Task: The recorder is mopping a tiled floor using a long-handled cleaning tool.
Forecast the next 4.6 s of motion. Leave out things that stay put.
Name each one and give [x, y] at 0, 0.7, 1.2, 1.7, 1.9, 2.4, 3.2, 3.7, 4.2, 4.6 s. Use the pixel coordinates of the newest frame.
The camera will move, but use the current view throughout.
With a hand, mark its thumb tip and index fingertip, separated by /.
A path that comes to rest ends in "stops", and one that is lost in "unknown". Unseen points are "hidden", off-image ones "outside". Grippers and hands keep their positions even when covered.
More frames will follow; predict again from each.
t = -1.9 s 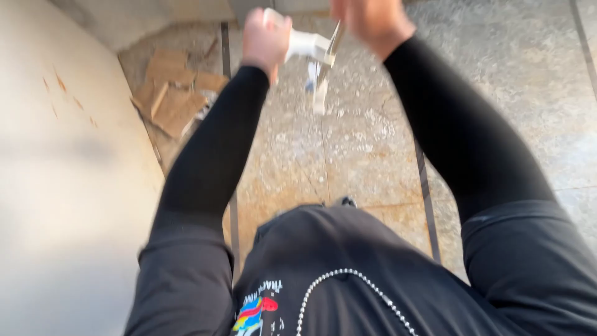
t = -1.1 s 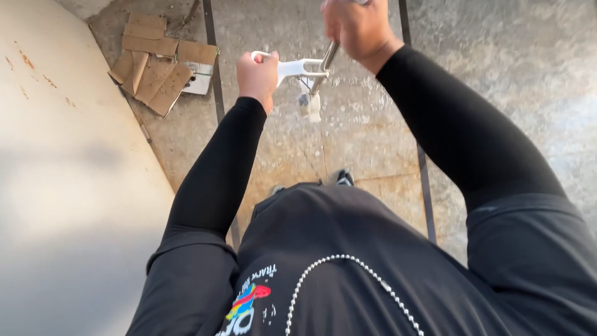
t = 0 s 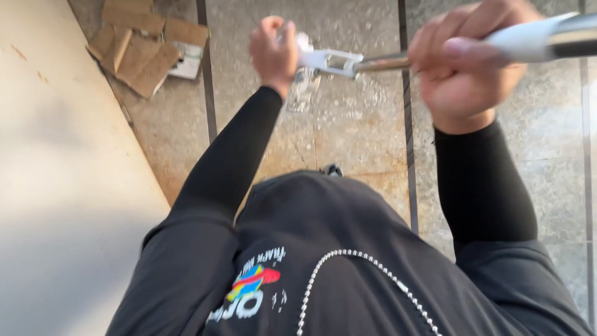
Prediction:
long-handled white and steel mop: [384, 63] [405, 69] [431, 129] [446, 115] [451, 116] [458, 109] [408, 129] [414, 107] [393, 82] [330, 91]
left hand: [296, 34]/[287, 36] [409, 76]/[412, 69] [301, 159]/[298, 148] [278, 173]/[276, 169] [275, 161]/[273, 159] [282, 164]/[280, 163] [271, 176]/[270, 174] [269, 171]/[266, 168] [318, 142]/[323, 140] [352, 98]/[353, 107]
right hand: [456, 43]/[465, 56] [576, 37]/[542, 58] [454, 118]/[453, 124] [472, 98]/[477, 110] [480, 100]/[482, 114] [570, 89]/[548, 101] [413, 118]/[415, 131] [431, 92]/[434, 108] [478, 46]/[473, 64] [398, 123]/[397, 121]

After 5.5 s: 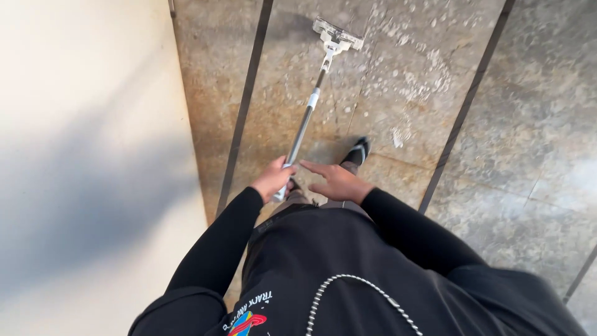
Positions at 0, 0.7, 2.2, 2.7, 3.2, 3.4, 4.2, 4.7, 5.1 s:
long-handled white and steel mop: [312, 103] [336, 41] [294, 68] outside [290, 23] [266, 89] outside [317, 40] [293, 126]
left hand: [296, 167]/[296, 164] [316, 124]/[309, 109] [276, 161]/[271, 146] outside [268, 109]/[263, 93] [245, 180]/[240, 163] outside [295, 125]/[291, 107] [262, 218]/[258, 199]
right hand: [312, 188]/[301, 158] [344, 135]/[338, 128] [282, 157]/[268, 147] [384, 78]/[378, 78] [333, 120]/[328, 117] [314, 143]/[311, 139] [379, 101]/[373, 100] [318, 124]/[308, 108] [288, 203]/[276, 192]

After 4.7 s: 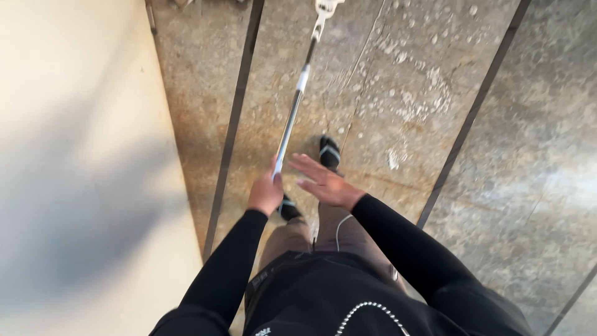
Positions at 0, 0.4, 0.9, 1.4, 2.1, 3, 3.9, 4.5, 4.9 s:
long-handled white and steel mop: [302, 82] [275, 178] outside [356, 60] [352, 120] [406, 95] [437, 67] [454, 79] [395, 207]
left hand: [279, 173]/[275, 153] [239, 282]/[237, 258] [346, 84]/[341, 62] [328, 154]/[324, 131] [325, 217]/[322, 194] [370, 179]/[367, 160] [407, 156]/[399, 139] [410, 159]/[406, 143] [358, 301]/[351, 275]
right hand: [299, 183]/[290, 162] [268, 265]/[258, 247] [381, 131]/[373, 116] [355, 164]/[350, 143] [328, 205]/[326, 179] [382, 184]/[377, 163] [423, 171]/[419, 148] [436, 184]/[430, 162] [373, 301]/[354, 279]

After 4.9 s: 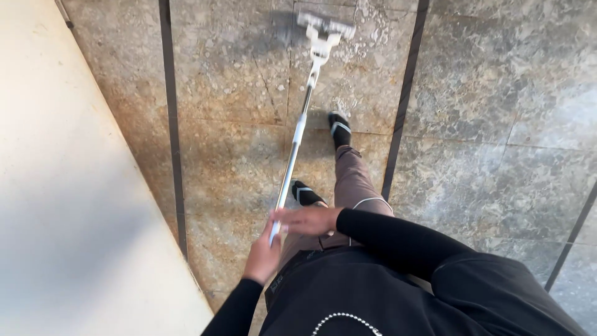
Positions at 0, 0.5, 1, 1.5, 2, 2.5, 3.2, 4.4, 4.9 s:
long-handled white and steel mop: [299, 131] [344, 37] outside [353, 101] [367, 95] outside [396, 125] outside [404, 139]
left hand: [278, 234]/[271, 211] [328, 146]/[320, 124] [376, 2]/outside [332, 202]/[324, 178] [352, 197]/[345, 175] outside [372, 221]/[364, 200] [440, 32]/[432, 10] [368, 235]/[362, 213]
right hand: [284, 227]/[270, 212] [341, 144]/[331, 130] [421, 65]/[408, 63] [343, 189]/[333, 176] [355, 184]/[343, 166] [464, 54]/[451, 48] [380, 215]/[365, 194] [485, 116]/[472, 111] [390, 229]/[373, 208]

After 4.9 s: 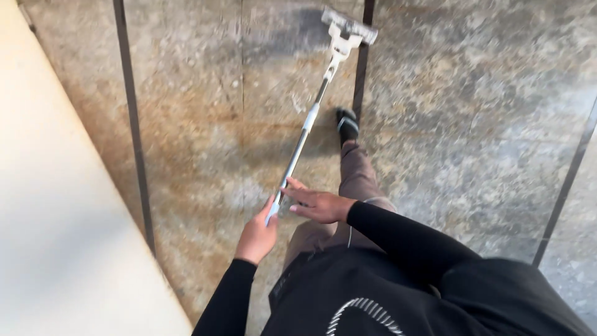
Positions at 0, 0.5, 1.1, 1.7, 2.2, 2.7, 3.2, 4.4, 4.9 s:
long-handled white and steel mop: [311, 119] [285, 205] [362, 52] [279, 245] [300, 155] [296, 119] [255, 270] [231, 235] [217, 225]
left hand: [274, 216]/[272, 194] [249, 318]/[247, 292] [348, 134]/[341, 120] outside/[256, 317] [284, 237]/[280, 222] [283, 192]/[282, 180] outside [227, 323]/[227, 307] [215, 309]/[215, 291]
right hand: [295, 209]/[283, 190] [293, 260]/[282, 244] [348, 140]/[340, 123] [267, 334]/[258, 325] [291, 250]/[285, 228] [290, 199]/[284, 182] outside [234, 325]/[228, 303] [222, 319]/[219, 293]

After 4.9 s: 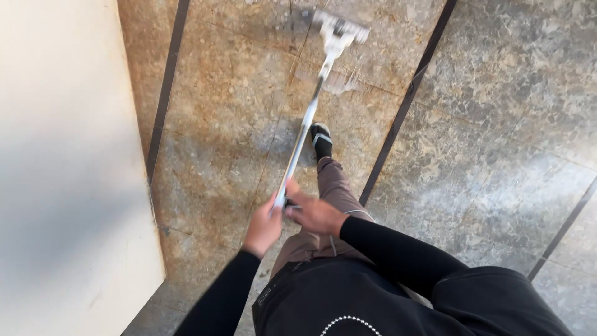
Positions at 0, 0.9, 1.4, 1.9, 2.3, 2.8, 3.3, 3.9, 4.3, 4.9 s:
long-handled white and steel mop: [310, 114] [287, 91] [240, 148] outside [253, 32] [193, 139] outside [177, 77] [149, 104] outside
left hand: [280, 207]/[279, 191] [256, 186]/[256, 175] [200, 242]/[204, 228] [279, 43]/[283, 51] [218, 128]/[222, 118] [153, 242]/[163, 238] [218, 27]/[225, 23] [146, 184]/[154, 171] [118, 206]/[124, 194] [148, 15]/[153, 18]
right hand: [290, 217]/[286, 192] [268, 186]/[260, 166] [217, 243]/[208, 219] [282, 44]/[292, 28] [229, 129]/[234, 96] [172, 239]/[168, 211] [207, 23]/[215, 15] [149, 175]/[146, 159] [116, 203]/[115, 186] [155, 21]/[157, 24]

